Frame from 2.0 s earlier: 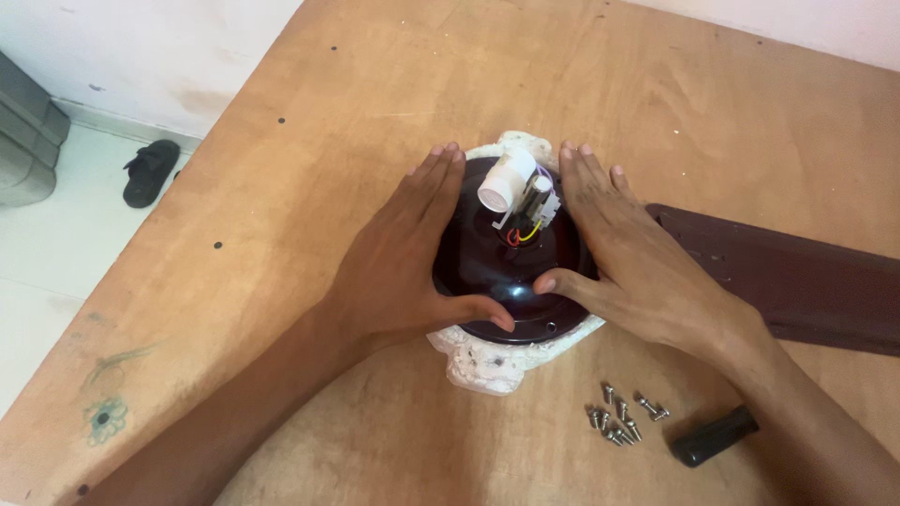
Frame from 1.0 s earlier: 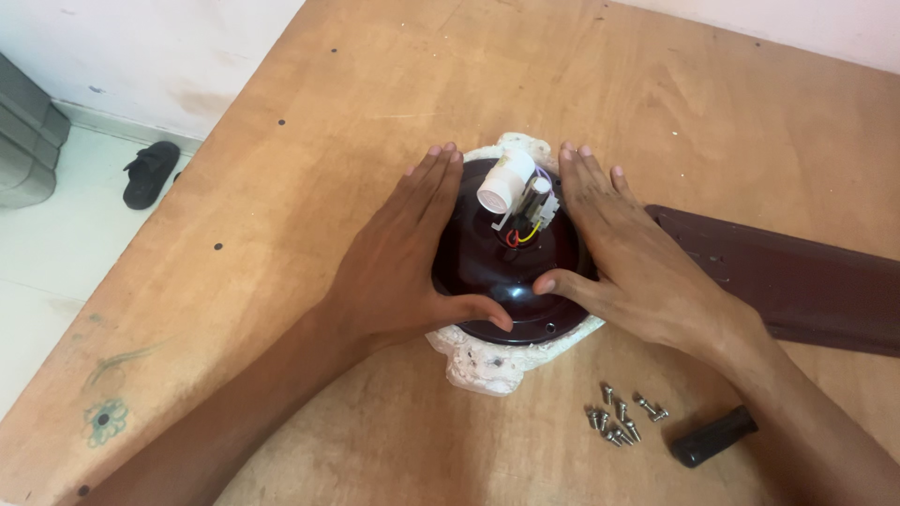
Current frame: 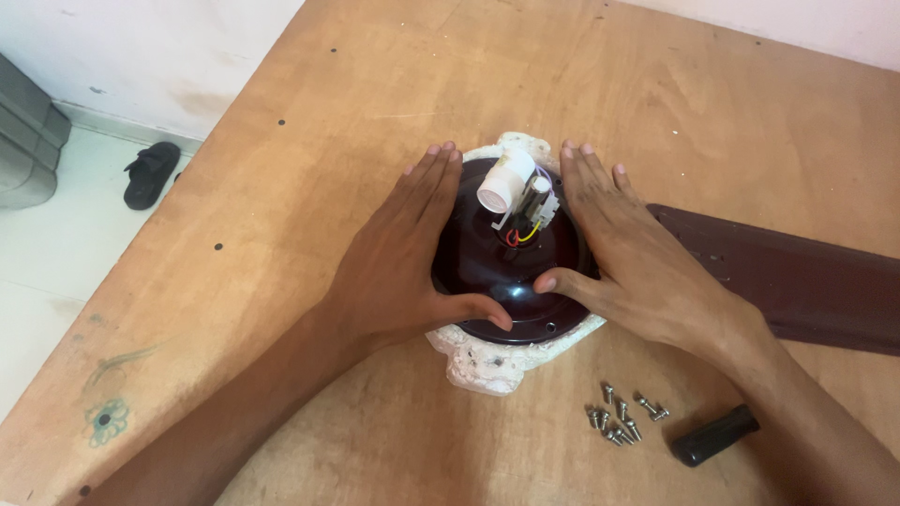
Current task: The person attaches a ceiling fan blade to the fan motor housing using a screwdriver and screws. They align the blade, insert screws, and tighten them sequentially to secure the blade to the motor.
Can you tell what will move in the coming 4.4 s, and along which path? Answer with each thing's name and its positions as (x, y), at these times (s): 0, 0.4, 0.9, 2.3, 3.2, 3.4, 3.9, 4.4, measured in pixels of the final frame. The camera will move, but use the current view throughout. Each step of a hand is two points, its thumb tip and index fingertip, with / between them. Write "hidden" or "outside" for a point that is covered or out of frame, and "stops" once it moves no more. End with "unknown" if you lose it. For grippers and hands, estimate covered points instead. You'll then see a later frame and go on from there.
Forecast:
small silver screw: (609, 391) (609, 391) (609, 391) (621, 394) (576, 326) (565, 310) (562, 323) (566, 325)
left hand: (503, 330)/(450, 153) (501, 330)/(448, 153) (502, 329)/(450, 153) (495, 283)/(439, 164) (567, 406)/(554, 305) (566, 408)/(554, 310) (562, 411)/(552, 316) (560, 395)/(553, 327)
right hand: (537, 287)/(573, 155) (538, 287)/(572, 154) (536, 286)/(571, 154) (644, 406)/(599, 380) (596, 314)/(580, 290) (579, 325)/(568, 308) (579, 338)/(565, 322) (728, 444)/(698, 411)

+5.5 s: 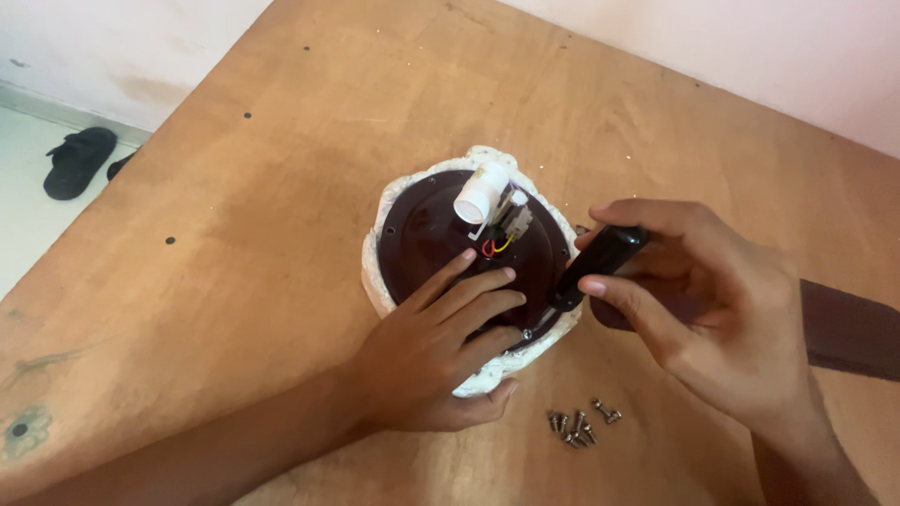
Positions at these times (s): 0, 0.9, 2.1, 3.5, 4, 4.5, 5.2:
black-handled screwdriver: (591, 270) (580, 279) (597, 291) (604, 291) (599, 301) (594, 298) (594, 293)
right hand: (593, 277)/(600, 214) (613, 271)/(609, 223) (618, 286)/(626, 257) (627, 282)/(610, 249) (608, 300)/(612, 255) (626, 290)/(621, 258) (619, 279)/(618, 249)

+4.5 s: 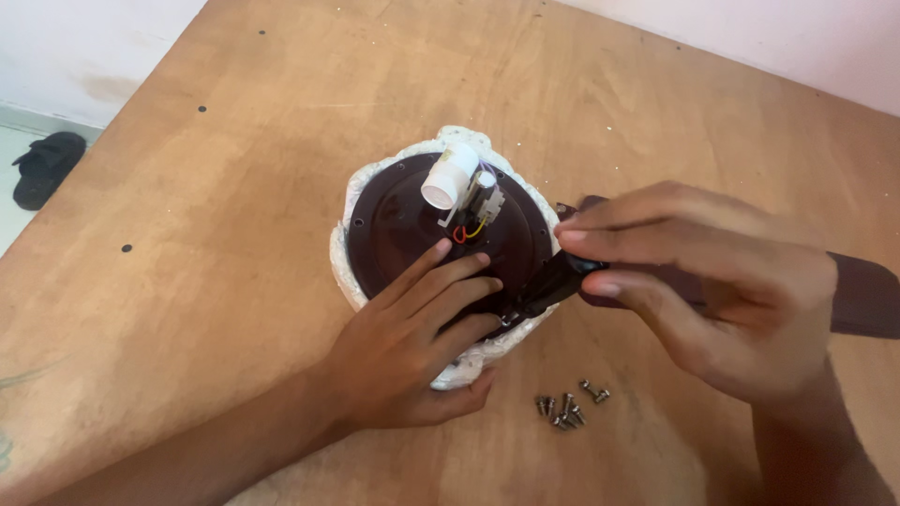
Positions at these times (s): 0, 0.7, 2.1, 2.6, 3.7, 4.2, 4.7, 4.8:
left hand: (491, 373)/(491, 325) (492, 370)/(491, 324) (493, 372)/(495, 323) (492, 374)/(494, 322) (236, 148)/(237, 90) (493, 408)/(488, 301) (477, 394)/(504, 309) (477, 391)/(504, 311)
right hand: (597, 267)/(589, 235) (590, 257)/(587, 225) (580, 267)/(565, 211) (579, 287)/(564, 235) (588, 270)/(590, 230) (588, 252)/(591, 205) (600, 262)/(604, 215) (581, 273)/(588, 230)

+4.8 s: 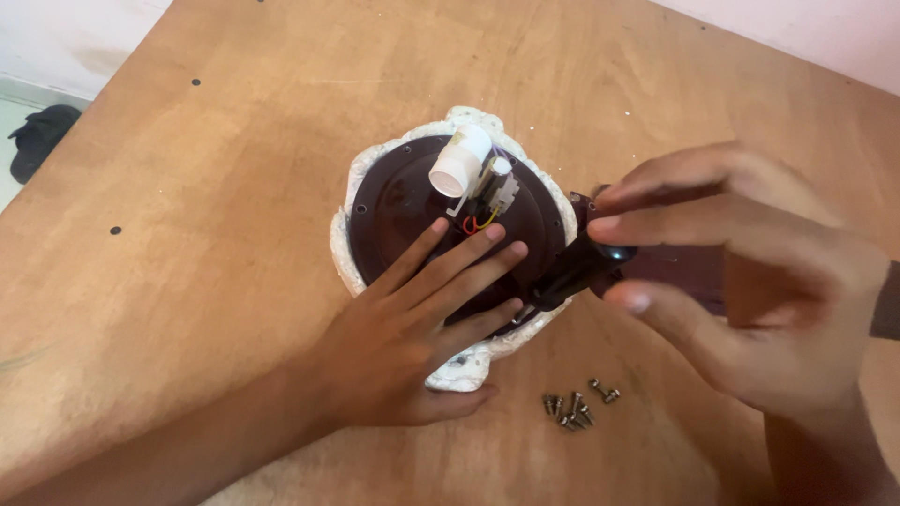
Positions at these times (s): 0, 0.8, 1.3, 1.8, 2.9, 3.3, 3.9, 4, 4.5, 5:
right hand: (603, 274)/(614, 227) (608, 256)/(620, 211) (600, 265)/(614, 217) (621, 242)/(626, 204) (602, 257)/(611, 214) (603, 258)/(609, 216) (619, 251)/(621, 207) (605, 253)/(610, 211) (598, 259)/(618, 208) (612, 250)/(622, 204)

